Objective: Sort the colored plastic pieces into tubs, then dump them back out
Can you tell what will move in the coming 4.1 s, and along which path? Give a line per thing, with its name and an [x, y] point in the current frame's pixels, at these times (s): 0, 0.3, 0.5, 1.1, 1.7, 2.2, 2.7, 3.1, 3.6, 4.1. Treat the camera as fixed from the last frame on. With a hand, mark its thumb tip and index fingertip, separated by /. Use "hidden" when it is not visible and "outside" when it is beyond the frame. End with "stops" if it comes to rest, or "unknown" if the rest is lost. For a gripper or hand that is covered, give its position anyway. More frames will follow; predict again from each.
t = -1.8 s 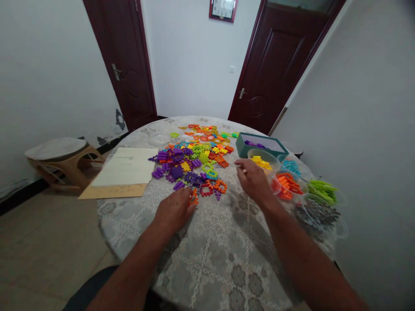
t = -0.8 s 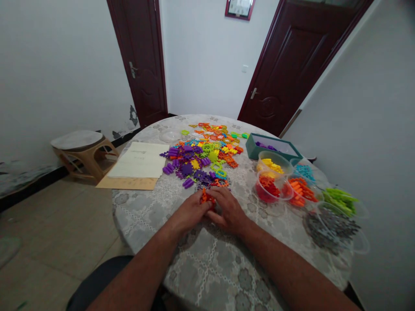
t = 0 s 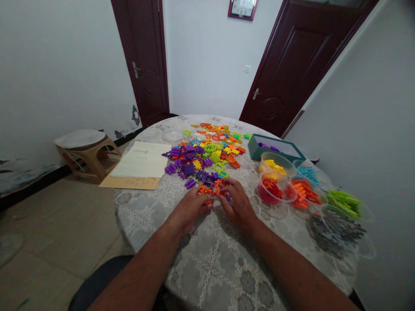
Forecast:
orange toothed plastic piece: [205, 192] [206, 194] [199, 188] [199, 186] [203, 186] [207, 188] [211, 189] [214, 192] [223, 188] [313, 179]
orange plastic frame piece: [219, 187] [207, 192] [200, 186] [200, 185] [205, 185] [208, 187] [212, 188] [214, 190] [225, 187] [313, 179]
small purple toothed piece: [227, 196] [227, 194] [228, 193] [228, 187] [229, 184] [245, 178] hidden hidden hidden hidden
left hand: [214, 195]/[213, 190] [210, 198]/[211, 189] [203, 193]/[203, 184] [202, 193]/[204, 184] [206, 193]/[205, 184] [211, 192]/[209, 187] [213, 194]/[215, 188] [215, 195]/[217, 187] [222, 193]/[219, 184] [212, 195]/[209, 187]
right hand: [222, 197]/[219, 193] [217, 200]/[213, 191] [232, 189]/[229, 184] [230, 189]/[229, 187] [234, 185]/[230, 181] [252, 175]/[247, 174] [250, 164]/[245, 161] [219, 194]/[214, 191] [228, 191]/[225, 185] [322, 180]/[318, 179]

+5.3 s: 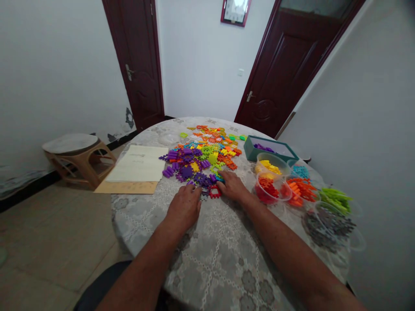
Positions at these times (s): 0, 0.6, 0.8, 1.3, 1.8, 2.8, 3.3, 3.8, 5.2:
red square frame piece: [215, 192] [212, 206] stops
lime green ring piece: [220, 177] [214, 187] [214, 186] [213, 187] [200, 188] [196, 188] [203, 189] [204, 190] [214, 193]
lime green toothed piece: hidden [215, 170] [215, 170] [215, 170] [216, 171] [221, 182] [209, 190] [206, 191] [215, 196]
light blue ring piece: [219, 180] [212, 187] [211, 186] [212, 188] [215, 192] stops
left hand: [199, 203]/[202, 192] [202, 203]/[204, 192] [203, 199]/[204, 189] [203, 198]/[204, 187] [202, 189]/[202, 185] [198, 188]/[198, 179] [205, 192]/[204, 178] [206, 193]/[205, 179] [216, 193]/[212, 178]
right hand: [218, 182]/[217, 171] [215, 194]/[213, 183] [215, 195]/[214, 183] [215, 196]/[214, 179] [218, 178]/[215, 169] [223, 185]/[224, 181] [211, 190]/[212, 188] [210, 188]/[204, 186] [214, 190]/[214, 186]

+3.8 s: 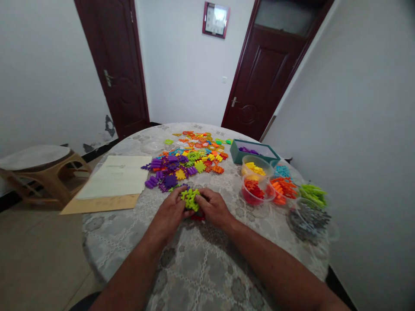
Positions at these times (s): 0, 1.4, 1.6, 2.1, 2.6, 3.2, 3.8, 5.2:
lime green ring piece: [189, 199] [198, 202] [208, 207] [223, 230] [313, 189] [319, 191] hidden hidden
lime green toothed piece: [191, 200] [201, 204] [210, 210] [226, 233] [314, 189] [324, 190] [332, 193] hidden
left hand: [191, 202]/[190, 187] [202, 201]/[197, 186] [208, 205]/[205, 187] [218, 232]/[222, 208] [218, 223]/[215, 208] [212, 229]/[211, 215] [211, 234]/[211, 217] [177, 201]/[179, 190]
right hand: [195, 196]/[190, 195] [199, 198]/[200, 194] [210, 202]/[210, 201] [227, 235]/[224, 225] [316, 190]/[317, 187] [326, 193]/[332, 190] [336, 193]/[336, 193] [301, 190]/[297, 186]

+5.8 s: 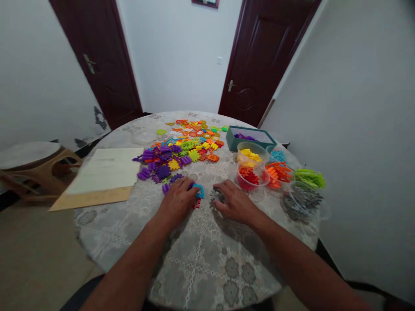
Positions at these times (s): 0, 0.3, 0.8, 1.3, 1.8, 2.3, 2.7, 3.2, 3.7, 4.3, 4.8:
light blue ring piece: [198, 191] [200, 187] [199, 187] [202, 192] [214, 190] [214, 189] [222, 181] [279, 142] hidden hidden hidden
gray toothed plastic piece: [216, 198] [279, 183] [301, 192] hidden hidden hidden hidden hidden hidden hidden hidden
clear tub of red pieces: [249, 177] [249, 177] [249, 177] [249, 177] [249, 177] [249, 177] [249, 177] [249, 177] [246, 176] [235, 169] [236, 171]
right hand: [216, 201]/[214, 187] [275, 186]/[277, 174] [302, 193]/[298, 184] [207, 202]/[200, 187] [215, 189]/[211, 183] [216, 194]/[211, 181] [226, 183]/[220, 176] [281, 147]/[275, 141] [221, 178]/[217, 170] [242, 164]/[237, 160] [236, 177]/[233, 176]

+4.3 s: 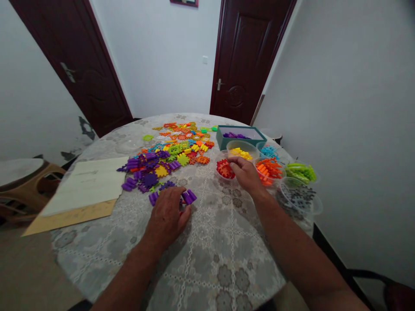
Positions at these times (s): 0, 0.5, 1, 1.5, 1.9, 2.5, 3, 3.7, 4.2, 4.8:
clear tub of red pieces: [226, 170] [227, 172] [238, 176] [242, 179] stops
purple ridged block: [189, 197] [189, 197] [190, 197] [189, 200] [194, 207] [199, 205] [199, 205] [202, 206] stops
purple ridged block: [154, 199] [154, 199] [154, 199] [154, 199] [154, 199] [155, 197] [198, 206] [203, 206] stops
dark purple frame piece: hidden hidden hidden hidden hidden [174, 203] hidden hidden [179, 195] [202, 202]
left hand: [187, 204]/[187, 191] [189, 204]/[187, 191] [188, 205]/[187, 192] [188, 207]/[189, 191] [194, 214]/[200, 197] [153, 206]/[155, 195] [197, 216]/[197, 200] [181, 211]/[181, 202] [179, 207]/[180, 203] [201, 216]/[202, 206]
right hand: [231, 165]/[226, 162] [227, 179]/[224, 178] [232, 180]/[231, 175] [199, 199]/[196, 188] [197, 212]/[190, 202] [201, 203]/[198, 198] [200, 200]/[196, 198] [201, 212]/[193, 202] [198, 204]/[196, 202] [197, 210]/[194, 203]

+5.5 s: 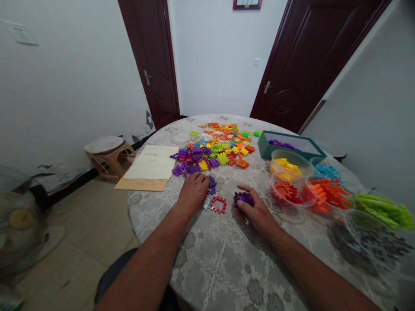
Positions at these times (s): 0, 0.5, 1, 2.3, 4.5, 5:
purple ridged block: [244, 200] [245, 198] [235, 209] [244, 203] [286, 137] hidden
purple ridged block: [244, 200] [245, 198] [235, 209] [244, 203] [286, 137] hidden
dark purple frame piece: [242, 200] [244, 196] [233, 210] [242, 202] [286, 138] hidden
dark purple window piece: [211, 185] [222, 189] [228, 214] [232, 215] [286, 137] hidden
left hand: [207, 188]/[210, 184] [214, 182]/[217, 185] [226, 195]/[227, 200] [228, 226]/[230, 209] [194, 194]/[199, 186] [198, 207]/[201, 190]
right hand: [238, 201]/[238, 188] [240, 195]/[240, 185] [237, 201]/[230, 195] [243, 196]/[239, 190] [292, 116]/[291, 116] unknown

